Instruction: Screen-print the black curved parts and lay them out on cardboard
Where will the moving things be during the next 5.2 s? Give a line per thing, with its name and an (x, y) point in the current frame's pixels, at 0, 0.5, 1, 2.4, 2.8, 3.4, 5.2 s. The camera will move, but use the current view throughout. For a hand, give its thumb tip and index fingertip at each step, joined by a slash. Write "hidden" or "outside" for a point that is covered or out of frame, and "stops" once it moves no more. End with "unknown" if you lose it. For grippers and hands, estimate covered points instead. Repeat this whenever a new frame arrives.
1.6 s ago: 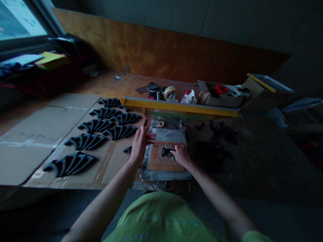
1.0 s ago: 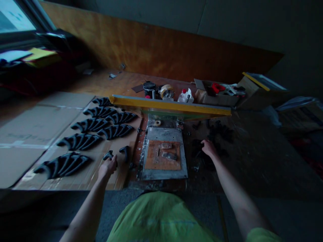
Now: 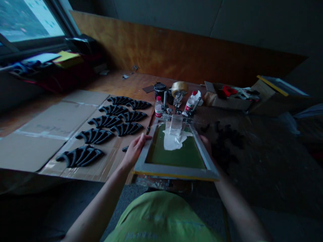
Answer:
screen-printing frame with yellow edge: (176, 149) (171, 152) (171, 152) (184, 111) (184, 111) (174, 152) (184, 110)
small squeegee: (176, 124) (172, 153) (173, 155) hidden hidden (176, 128) (176, 128)
black curved part: hidden hidden hidden (116, 155) (119, 154) (127, 153) (127, 153)
black curved part: hidden hidden hidden (207, 154) (190, 149) (119, 154) (174, 151)
left hand: (146, 135)/(152, 138) (153, 151)/(151, 145) (153, 150)/(151, 145) (124, 153)/(124, 159) unknown
right hand: (193, 138)/(191, 137) (176, 154)/(173, 155) (173, 155)/(170, 153) (214, 157)/(205, 153) (191, 153)/(189, 148) unknown

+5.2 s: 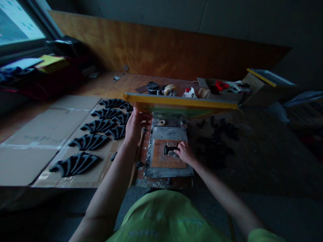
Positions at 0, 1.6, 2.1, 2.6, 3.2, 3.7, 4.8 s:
screen-printing frame with yellow edge: (178, 108) (176, 120) (168, 151) (168, 150) (170, 148) (180, 110) (180, 110)
small squeegee: (171, 126) (171, 126) (171, 135) (171, 149) (171, 122) stops
black curved part: (170, 149) (115, 161) stops
black curved part: hidden (168, 150) hidden hidden hidden (169, 149) (108, 166)
left hand: (135, 110)/(145, 113) (130, 115)/(146, 118) (149, 153)/(147, 148) (149, 153)/(148, 149) (140, 141)/(145, 140) (158, 139)/(160, 143) (120, 164)/(113, 167)
right hand: (176, 150)/(179, 149) (176, 148)/(172, 146) (172, 137)/(172, 133) (174, 152)/(171, 153) (187, 120)/(188, 114) (172, 149)/(175, 150) (189, 142)/(189, 140)

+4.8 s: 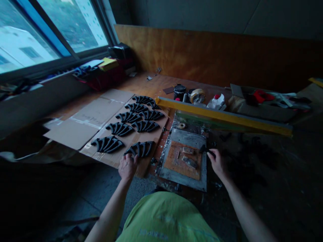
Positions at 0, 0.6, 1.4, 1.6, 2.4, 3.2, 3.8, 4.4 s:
screen-printing frame with yellow edge: (212, 118) (212, 118) (206, 120) (193, 147) (185, 156) (198, 133) (202, 115) (202, 115)
small squeegee: (197, 130) (197, 130) (197, 130) (197, 130) (190, 158) (196, 117) stops
black curved part: (150, 148) (153, 144) hidden hidden (149, 140) stops
black curved part: (146, 148) (149, 143) hidden hidden (145, 140) stops
black curved part: (141, 149) (144, 142) (140, 139) stops
black curved part: (137, 150) (137, 140) stops
black curved part: (129, 153) (132, 143) (128, 140) stops
black curved part: (204, 149) (182, 154) (186, 155) hidden hidden (186, 155) (174, 157) (142, 156)
left hand: (138, 155)/(132, 155) (148, 151)/(144, 146) (159, 110)/(169, 114) (158, 128)/(166, 132) (165, 151)/(164, 147) (158, 117)/(168, 120) (179, 160)/(184, 166) (143, 160)/(140, 160)
right hand: (208, 153)/(209, 150) (187, 155)/(182, 152) (196, 158)/(194, 154) (219, 145)/(216, 143) (188, 160)/(186, 160) (209, 140)/(210, 143) (179, 161)/(178, 162) (229, 167)/(229, 165)

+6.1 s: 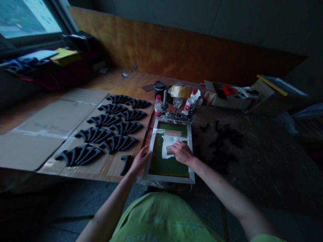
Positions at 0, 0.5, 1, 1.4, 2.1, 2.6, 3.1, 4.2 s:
screen-printing frame with yellow edge: (171, 151) (170, 150) (179, 133) (186, 111) (186, 111) (186, 111) (170, 151) (172, 152)
small squeegee: (172, 150) (172, 157) (177, 116) hidden hidden hidden (174, 133) (176, 130)
black curved part: hidden hidden (172, 152) (169, 150) hidden hidden (122, 163) (122, 163)
black curved part: hidden hidden hidden hidden (201, 148) (170, 150) hidden hidden
left hand: (151, 152)/(150, 147) (151, 152)/(149, 147) (141, 123)/(150, 124) (168, 150)/(172, 156) unknown
right hand: (174, 150)/(172, 151) (171, 157)/(169, 155) (197, 129)/(197, 130) (172, 153)/(173, 153) (204, 150)/(199, 147) (174, 153)/(169, 150) (176, 135)/(178, 127) (181, 129)/(181, 119)

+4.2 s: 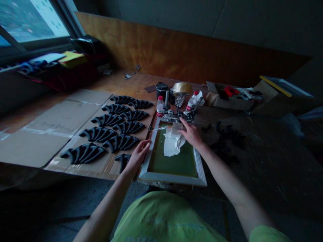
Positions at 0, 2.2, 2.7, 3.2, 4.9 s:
screen-printing frame with yellow edge: (173, 151) (179, 140) (172, 150) (171, 150) (192, 111)
small squeegee: (177, 129) (179, 119) (174, 143) (171, 156) hidden
left hand: (150, 144)/(151, 142) (143, 125)/(152, 130) (153, 151)/(151, 146) (153, 152)/(152, 148) (111, 163)/(111, 172)

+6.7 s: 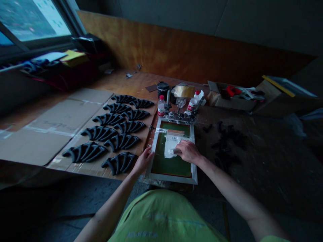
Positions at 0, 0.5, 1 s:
screen-printing frame with yellow edge: (173, 151) (174, 151) (188, 108)
small squeegee: (178, 151) (177, 132) hidden
left hand: (153, 153)/(152, 148) (154, 150)/(152, 144) (147, 107)/(156, 110)
right hand: (178, 153)/(177, 153) (178, 135)/(176, 125) (179, 150)/(183, 150)

